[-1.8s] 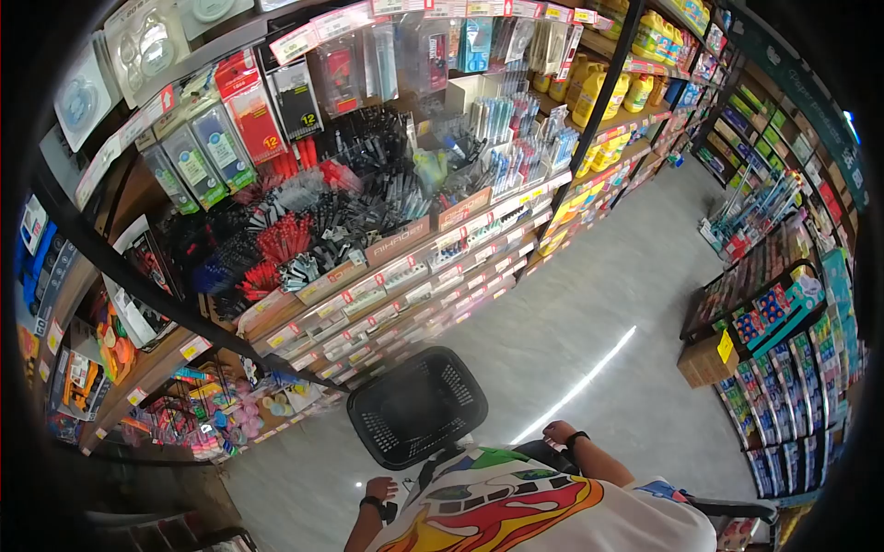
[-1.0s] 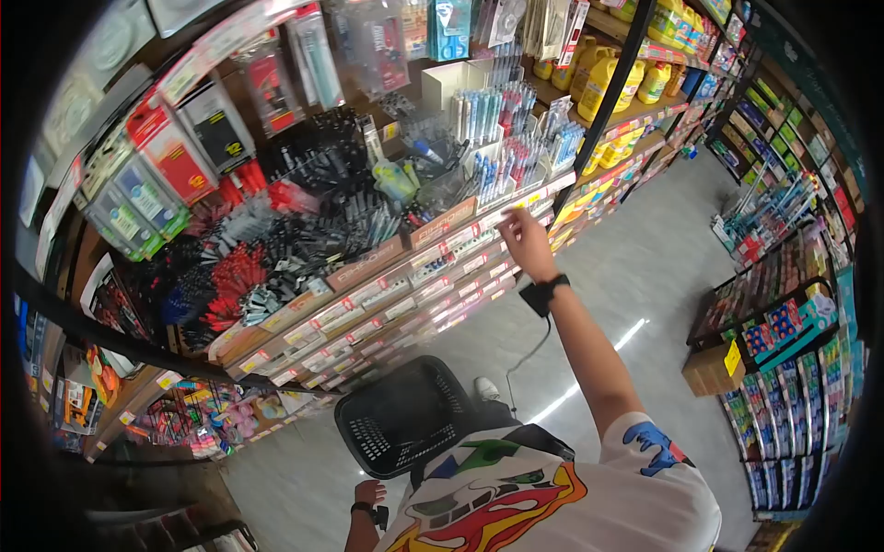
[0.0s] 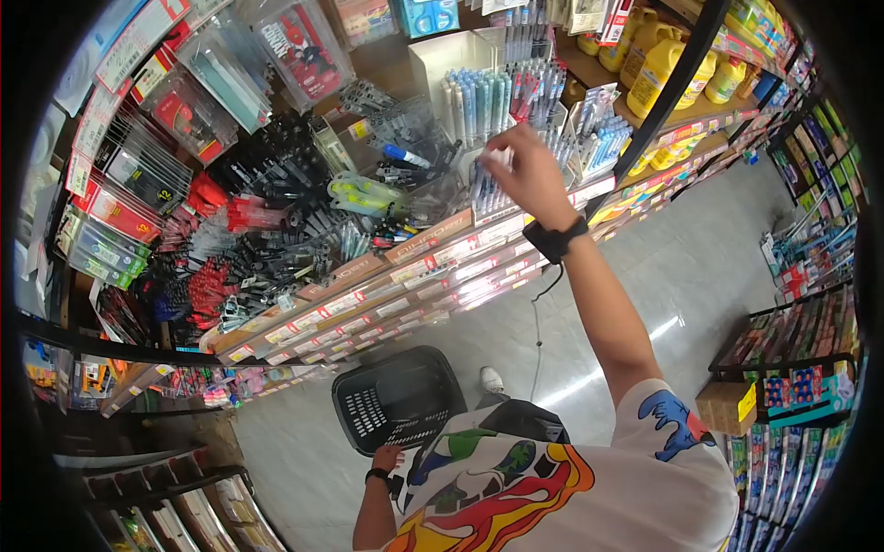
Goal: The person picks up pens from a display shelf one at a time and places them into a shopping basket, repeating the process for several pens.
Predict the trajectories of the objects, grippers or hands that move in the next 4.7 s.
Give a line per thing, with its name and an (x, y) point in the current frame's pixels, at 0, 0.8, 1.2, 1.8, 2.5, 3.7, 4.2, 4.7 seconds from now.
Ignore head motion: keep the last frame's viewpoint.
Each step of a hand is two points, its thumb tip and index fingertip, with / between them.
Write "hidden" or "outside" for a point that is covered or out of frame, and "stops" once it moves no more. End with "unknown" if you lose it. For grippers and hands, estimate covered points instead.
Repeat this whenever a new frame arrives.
white gel pen: (493, 160) (423, 398) (440, 393) (453, 387) stops
white gel pen: hidden hidden hidden hidden hidden (519, 168) (534, 240) (462, 375)
left hand: (398, 446)/(402, 449) (442, 437)/(439, 424) (491, 421)/(491, 415) (452, 396)/(453, 396) (447, 394)/(449, 396) (508, 191)/(505, 188) (534, 259)/(525, 254) (471, 387)/(470, 390)
right hand: (487, 162)/(494, 151) (422, 383)/(424, 383) (436, 381)/(435, 379) (449, 380)/(451, 379) (452, 379)/(455, 377) (525, 167)/(528, 158) (541, 210)/(544, 200) (459, 372)/(459, 371)

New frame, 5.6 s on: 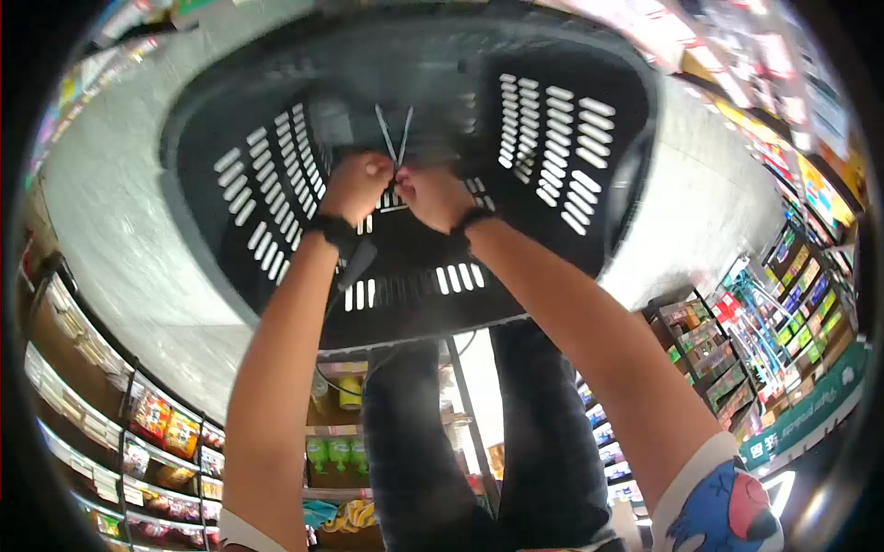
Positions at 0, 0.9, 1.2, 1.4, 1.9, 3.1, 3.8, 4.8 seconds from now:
white gel pen: (387, 137) hidden hidden hidden hidden (418, 108) stops

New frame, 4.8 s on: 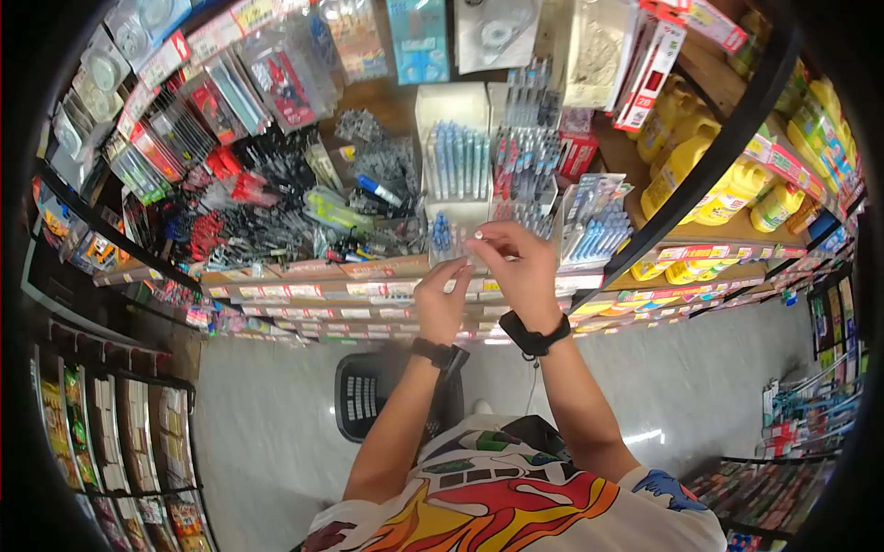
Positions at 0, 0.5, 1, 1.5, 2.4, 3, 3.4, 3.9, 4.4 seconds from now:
white and pink gel pen: (471, 251) (398, 392) (396, 394) (394, 394) hidden hidden hidden (397, 388) (397, 388)
white and pink gel pen: hidden hidden hidden hidden hidden (464, 241) (416, 333) (381, 389) (391, 390)
left hand: (468, 270)/(463, 260) (397, 406)/(399, 404) (387, 404)/(387, 402) (393, 403)/(392, 404) (441, 324)/(438, 315) (458, 259)/(454, 252) (420, 357)/(417, 346) (387, 408)/(387, 411) (394, 406)/(393, 407)
right hand: (473, 243)/(483, 233) (393, 388)/(394, 384) (390, 391)/(391, 391) (391, 401)/(392, 400) (493, 301)/(500, 282) (467, 244)/(473, 236) (420, 328)/(426, 321) (387, 400)/(389, 400) (394, 405)/(392, 406)

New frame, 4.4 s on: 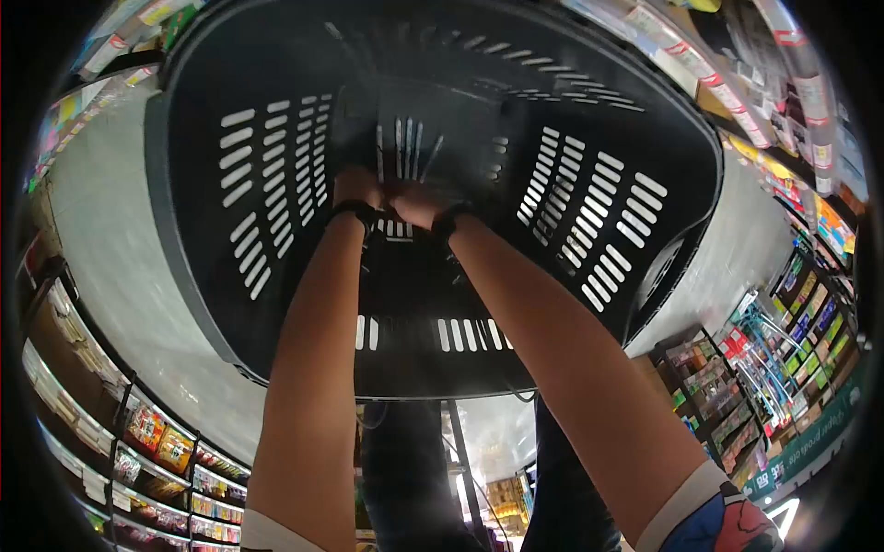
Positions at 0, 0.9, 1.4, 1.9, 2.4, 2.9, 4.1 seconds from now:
white and pink gel pen: (380, 155) hidden hidden hidden (399, 147) stops
white and pink gel pen: hidden hidden hidden hidden (729, 476) (381, 157) hidden

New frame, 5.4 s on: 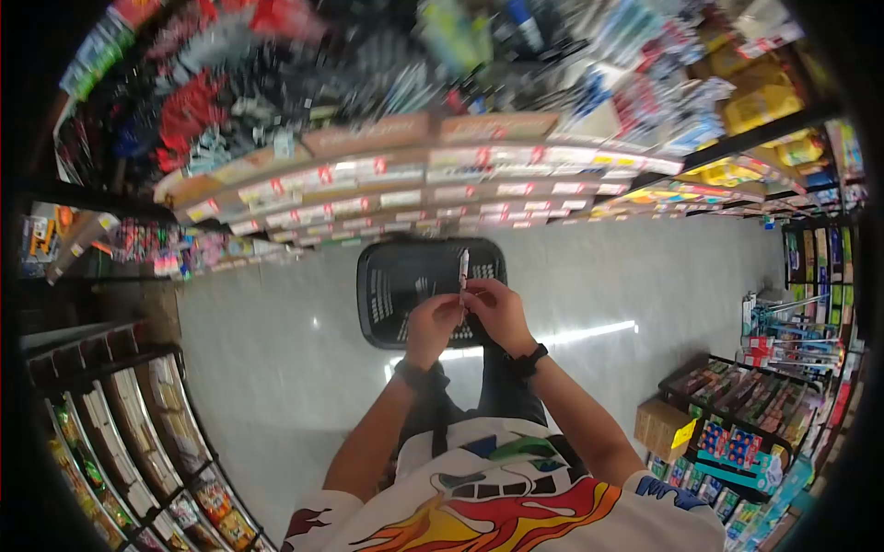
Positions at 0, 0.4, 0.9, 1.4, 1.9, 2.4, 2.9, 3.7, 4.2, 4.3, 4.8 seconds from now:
white and pink gel pen: (463, 280) (425, 295) (410, 296) hidden hidden hidden hidden hidden (440, 300) stops
blue gel pen: hidden hidden hidden hidden hidden (583, 111) (583, 122) (443, 290) (411, 296) (408, 296) hidden
left hand: (460, 309)/(459, 300) (423, 307)/(423, 304) (409, 301)/(409, 302) (415, 304)/(414, 309) (450, 324)/(456, 322) (575, 125)/(575, 110) (592, 133)/(588, 110) (447, 308)/(443, 309) (411, 301)/(411, 301) (412, 303)/(412, 304) (431, 298)/(430, 299)
right hand: (468, 298)/(468, 286) (425, 302)/(426, 300) (409, 297)/(406, 302) (431, 290)/(429, 294) (553, 320)/(553, 300) (604, 128)/(615, 112) (616, 110)/(617, 101) (444, 297)/(444, 297) (410, 299)/(410, 299) (411, 301)/(410, 302) (455, 297)/(449, 294)

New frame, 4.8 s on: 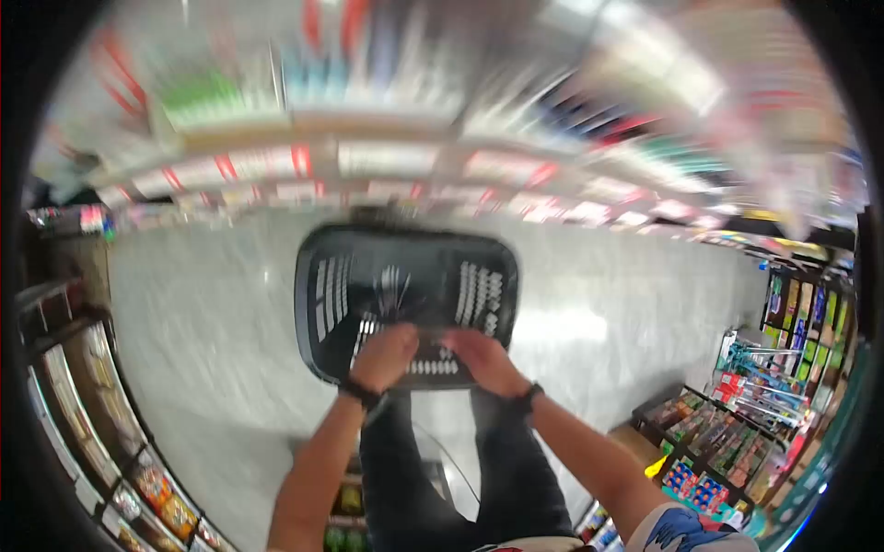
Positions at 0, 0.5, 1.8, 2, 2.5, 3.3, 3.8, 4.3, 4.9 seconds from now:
blue gel pen: hidden hidden (450, 367) (389, 327) (371, 296) hidden hidden hidden hidden

